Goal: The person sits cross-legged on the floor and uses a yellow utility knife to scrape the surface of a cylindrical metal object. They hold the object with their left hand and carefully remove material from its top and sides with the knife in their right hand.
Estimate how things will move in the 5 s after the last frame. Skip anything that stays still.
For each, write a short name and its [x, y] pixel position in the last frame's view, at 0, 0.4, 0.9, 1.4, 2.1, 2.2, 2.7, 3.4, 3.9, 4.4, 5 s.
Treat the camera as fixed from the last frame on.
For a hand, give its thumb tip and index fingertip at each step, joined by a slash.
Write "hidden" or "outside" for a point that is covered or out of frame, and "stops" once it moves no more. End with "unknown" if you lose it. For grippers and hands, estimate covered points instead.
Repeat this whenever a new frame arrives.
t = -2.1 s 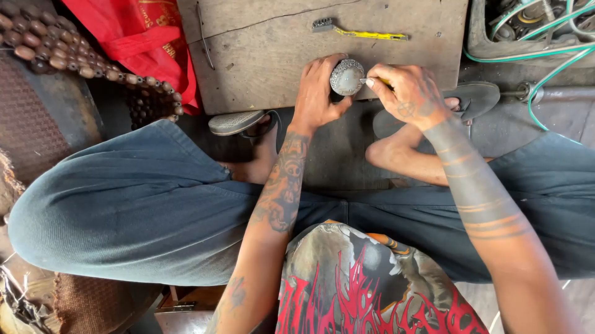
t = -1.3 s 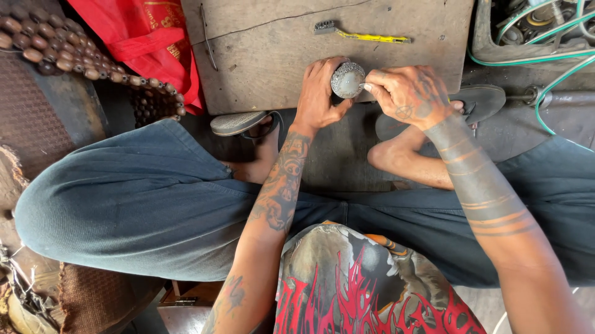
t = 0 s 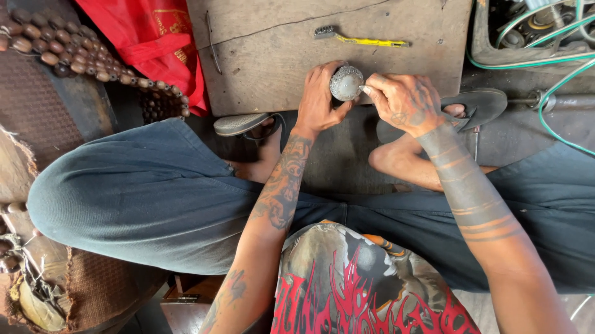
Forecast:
yellow utility knife: [368, 89] [366, 92] [366, 91] [366, 92] [367, 93] [367, 92] [366, 95] [368, 93] [367, 95] [368, 92] [398, 84]
left hand: [357, 100]/[345, 66] [357, 101]/[345, 66] [358, 100]/[345, 67] [357, 99]/[345, 67] [357, 99]/[346, 68] [358, 99]/[345, 67] [358, 99]/[345, 68] [358, 99]/[346, 68] [358, 99]/[345, 67] [358, 99]/[345, 67] [344, 100]/[341, 60]
right hand: [371, 88]/[376, 92] [369, 91]/[374, 94] [368, 90]/[373, 94] [370, 92]/[373, 95] [372, 92]/[376, 95] [370, 90]/[377, 97] [368, 93]/[374, 99] [371, 91]/[377, 97] [367, 94]/[374, 99] [370, 92]/[376, 98] [404, 70]/[395, 75]

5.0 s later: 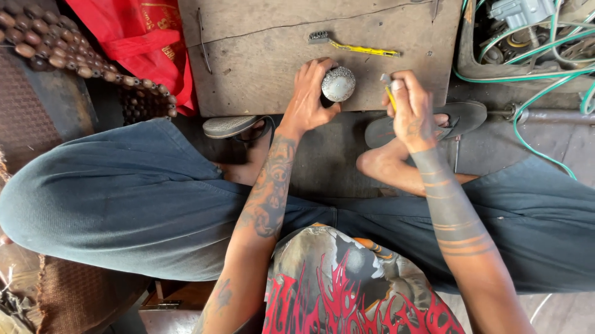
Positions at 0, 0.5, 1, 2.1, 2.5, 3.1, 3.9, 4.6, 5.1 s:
carbon-crusted metal piston: [337, 85] [335, 84] [344, 90] [347, 90] [346, 92] [348, 92] [344, 95] stops
yellow utility knife: [390, 95] [364, 110] [378, 117] [365, 109] [366, 111] [364, 110] [370, 113] [376, 112] [371, 113]
left hand: [337, 107]/[336, 68] [330, 92]/[329, 50] [348, 99]/[335, 75] [361, 100]/[345, 71] [362, 103]/[346, 73] [362, 101]/[346, 74] [360, 100]/[347, 81] stops
right hand: [397, 81]/[387, 85] [360, 113]/[360, 99] [371, 117]/[375, 102] [363, 111]/[364, 108] [365, 112]/[365, 110] [363, 112]/[365, 108] [368, 110]/[368, 106] [370, 110]/[370, 105] [366, 113]/[368, 109]

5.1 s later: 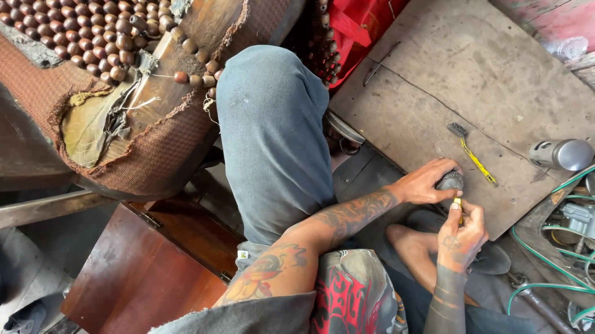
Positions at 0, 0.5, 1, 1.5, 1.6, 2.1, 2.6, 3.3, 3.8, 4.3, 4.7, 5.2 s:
carbon-crusted metal piston: [450, 182] [453, 179] [455, 173] [464, 187] [465, 187] [467, 186] [464, 186] [461, 188] stops
yellow utility knife: [459, 208] [464, 200] [468, 193] [479, 213] [472, 214] [466, 212] [464, 209] [475, 220] [464, 211] [466, 206] stops
left hand: [459, 196]/[462, 175] [466, 189]/[464, 175] [463, 181]/[466, 162] [467, 197]/[473, 168] [469, 198]/[474, 170] [474, 199]/[482, 171] [476, 195]/[476, 181] [469, 189]/[470, 181] [468, 198]/[471, 178] [469, 196]/[469, 178] stops
right hand: [456, 205]/[459, 203] [463, 199]/[464, 199] [464, 188]/[471, 185] [472, 210]/[484, 203] [466, 211]/[477, 204] [462, 211]/[469, 208] [462, 209]/[464, 205] [471, 217]/[479, 214] [461, 210]/[466, 205] [464, 211]/[466, 206] [466, 209]/[467, 204] [468, 210]/[468, 209]

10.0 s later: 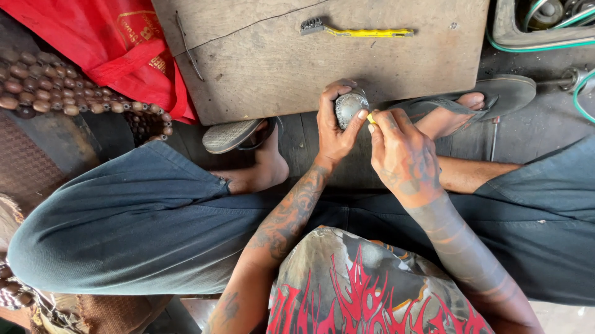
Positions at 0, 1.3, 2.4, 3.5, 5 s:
carbon-crusted metal piston: [351, 109] [350, 107] [347, 100] [343, 107] [218, 59]
yellow utility knife: [371, 118] [366, 115] [432, 82] hidden hidden
left hand: [365, 111]/[350, 90] [362, 104]/[349, 91] [364, 97]/[358, 84] [367, 118]/[334, 86] unknown
right hand: [374, 126]/[373, 117] [371, 125]/[369, 116] [432, 84]/[434, 75] [340, 106]/[340, 96] unknown

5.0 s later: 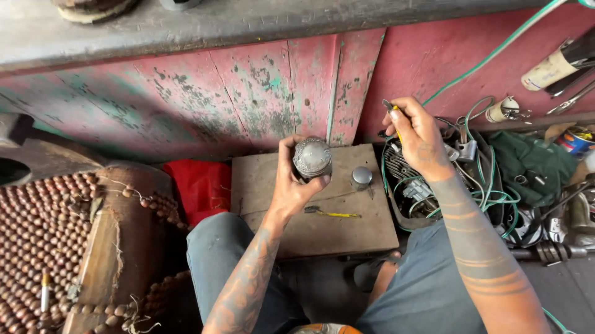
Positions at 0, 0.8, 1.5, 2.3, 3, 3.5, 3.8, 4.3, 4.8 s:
carbon-crusted metal piston: [312, 158] [317, 180] [322, 188] [321, 189] [327, 195] stops
yellow utility knife: [395, 119] [365, 172] [368, 184] [364, 183] [366, 182] [344, 184] [344, 184] [342, 187] [337, 187]
left hand: [329, 178]/[307, 141] [324, 205]/[320, 158] [325, 208]/[329, 171] [327, 208]/[326, 170] [329, 209]/[329, 175] [330, 208]/[326, 174] stops
right hand: [395, 113]/[387, 109] [344, 169]/[345, 171] [347, 185]/[352, 182] [345, 185]/[350, 182] [347, 181]/[353, 181] [343, 181]/[350, 180] [343, 182]/[350, 181] [341, 185]/[348, 184] [338, 187]/[347, 185]

